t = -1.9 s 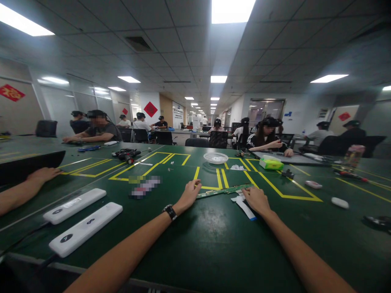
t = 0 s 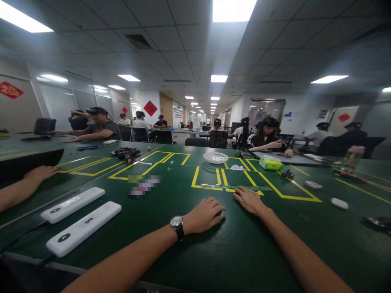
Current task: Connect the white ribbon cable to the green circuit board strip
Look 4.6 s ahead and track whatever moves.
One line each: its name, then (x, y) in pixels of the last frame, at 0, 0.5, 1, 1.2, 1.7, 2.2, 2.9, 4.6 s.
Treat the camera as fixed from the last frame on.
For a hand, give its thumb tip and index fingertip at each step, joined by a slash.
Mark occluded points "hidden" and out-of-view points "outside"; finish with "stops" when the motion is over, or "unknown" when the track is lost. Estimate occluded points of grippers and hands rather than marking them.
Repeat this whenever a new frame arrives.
green circuit board strip: (235, 188) (215, 205) (212, 216) (210, 221) (210, 218) stops
left hand: (223, 219)/(228, 211) (216, 207)/(219, 200) (217, 212)/(216, 202) (216, 210)/(217, 200) (192, 190)/(189, 186) (173, 183)/(169, 182) (166, 181)/(162, 180) unknown
right hand: (234, 194)/(235, 191) (222, 204)/(218, 199) (222, 204)/(219, 199) (218, 206)/(214, 200) stops

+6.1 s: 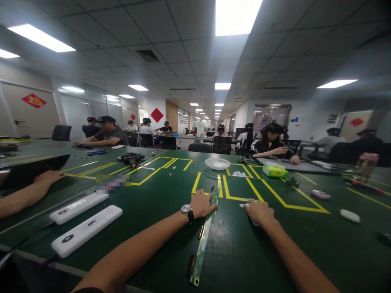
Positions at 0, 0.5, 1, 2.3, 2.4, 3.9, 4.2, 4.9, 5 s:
green circuit board strip: (206, 226) (209, 226) (192, 231) (192, 241) (192, 240) (227, 194) (227, 194) (219, 195) (220, 195)
white ribbon cable: (248, 210) (233, 209) (228, 229) (220, 234) (221, 232) (231, 212) (231, 211) (234, 214) (234, 214)
left hand: (218, 204)/(211, 196) (221, 202)/(218, 190) (207, 197)/(208, 202) (204, 198)/(205, 201) (205, 199)/(207, 201) (211, 215)/(215, 209) (213, 217)/(217, 212) (210, 215)/(216, 209) (210, 214)/(216, 209)
right hand: (245, 203)/(250, 203) (235, 207)/(236, 203) (220, 207)/(220, 206) (208, 209)/(212, 218) (208, 209)/(211, 218) (231, 203)/(233, 199) (232, 201)/(234, 199) (230, 205)/(232, 200) (231, 206)/(231, 200)

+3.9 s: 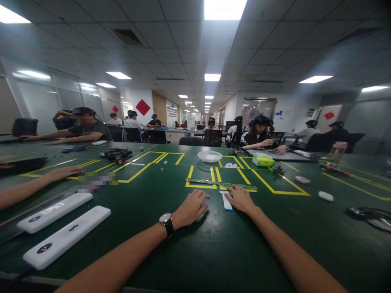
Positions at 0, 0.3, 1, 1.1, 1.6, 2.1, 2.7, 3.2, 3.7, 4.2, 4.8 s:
green circuit board strip: (221, 185) (222, 185) (214, 186) (214, 186) (234, 183) (229, 187) (223, 189) (213, 213) (217, 227) (226, 226) (201, 226)
white ribbon cable: (227, 201) (226, 201) (229, 203) (229, 203) (241, 198) (241, 196) (251, 195) (251, 195) (251, 195) (251, 195) (248, 195)
left hand: (207, 206)/(211, 200) (209, 208)/(213, 203) (206, 206)/(212, 200) (207, 205)/(212, 200) (206, 207)/(211, 200) (207, 208)/(212, 201) (208, 207)/(212, 201) (202, 200)/(205, 196) (203, 201)/(206, 197) (203, 197)/(206, 192) (199, 194)/(199, 192)
right hand: (226, 193)/(227, 189) (226, 191)/(228, 189) (224, 195)/(226, 190) (225, 196)/(225, 190) (239, 190)/(243, 190) (239, 190)/(242, 189) (226, 193)/(223, 187) (211, 202)/(209, 194) (206, 209)/(204, 203) (212, 206)/(202, 198) (242, 188)/(249, 189)

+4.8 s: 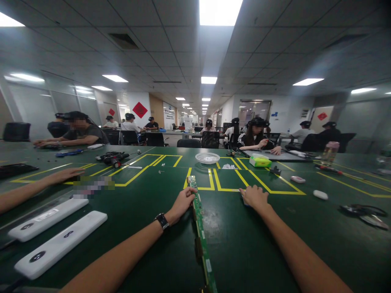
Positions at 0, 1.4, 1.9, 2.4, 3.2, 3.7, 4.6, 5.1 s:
green circuit board strip: (200, 228) (188, 232) (188, 234) (189, 233) (189, 235) (191, 233) (221, 186) (220, 185)
white ribbon cable: (246, 195) (224, 223) (215, 225) (213, 226) (218, 225) (221, 225) (226, 202) (233, 199)
left hand: (197, 196)/(197, 193) (197, 191)/(199, 192) (195, 189)/(195, 191) (197, 190)/(197, 191) (200, 194)/(202, 193) (202, 193)/(206, 192) (200, 201)/(204, 193) (205, 207)/(211, 202)
right hand: (239, 189)/(246, 190) (212, 210)/(213, 204) (202, 206)/(204, 210) (202, 203)/(205, 209) (201, 205)/(206, 213) (205, 202)/(209, 211) (224, 194)/(227, 192) (233, 192)/(233, 193)

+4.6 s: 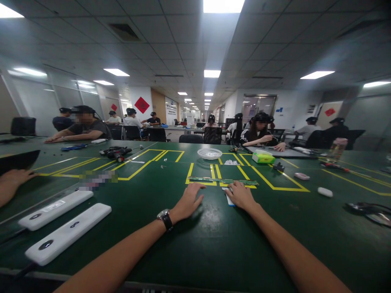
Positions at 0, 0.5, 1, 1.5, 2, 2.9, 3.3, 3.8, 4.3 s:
green circuit board strip: (224, 181) (222, 181) (224, 181) (221, 187) (212, 224) (236, 222) (229, 227) (207, 223) (206, 219)
white ribbon cable: (229, 197) (236, 194) (247, 198) (249, 193) (249, 193) (249, 193) (249, 193) (233, 197) (221, 199)
left hand: (202, 196)/(206, 188) (207, 202)/(213, 197) (208, 203)/(214, 199) (209, 204)/(215, 200) (204, 197)/(209, 194) (206, 199)/(211, 193) (204, 190)/(205, 188) (200, 191)/(200, 187) (200, 187)/(192, 179)
right hand: (226, 190)/(229, 188) (235, 188)/(235, 188) (244, 185)/(245, 183) (225, 189)/(225, 184) (213, 195)/(216, 192) (221, 198)/(218, 194) (210, 202)/(206, 201) (235, 186)/(242, 186) (219, 197)/(217, 193)

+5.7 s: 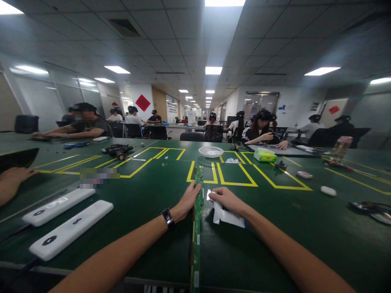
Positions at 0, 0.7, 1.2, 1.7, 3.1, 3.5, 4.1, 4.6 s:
green circuit board strip: (197, 223) (198, 222) (198, 223) (197, 224) (218, 189) (232, 180) (224, 179) (220, 181)
white ribbon cable: (226, 216) (224, 221) (224, 220) (226, 219) (244, 205) (241, 190) (239, 191) (238, 192)
left hand: (202, 184)/(204, 184) (203, 185)/(205, 183) (204, 185)/(205, 184) (207, 189)/(207, 187) (201, 183)/(203, 178) (207, 195)/(212, 186) (210, 200)/(214, 191) (209, 203)/(214, 189)
right hand: (209, 195)/(212, 201) (205, 194)/(210, 203) (206, 194)/(210, 203) (206, 197)/(209, 205) (234, 187)/(235, 189) (239, 186)/(242, 186) (237, 185)/(239, 182) (237, 186)/(236, 184)

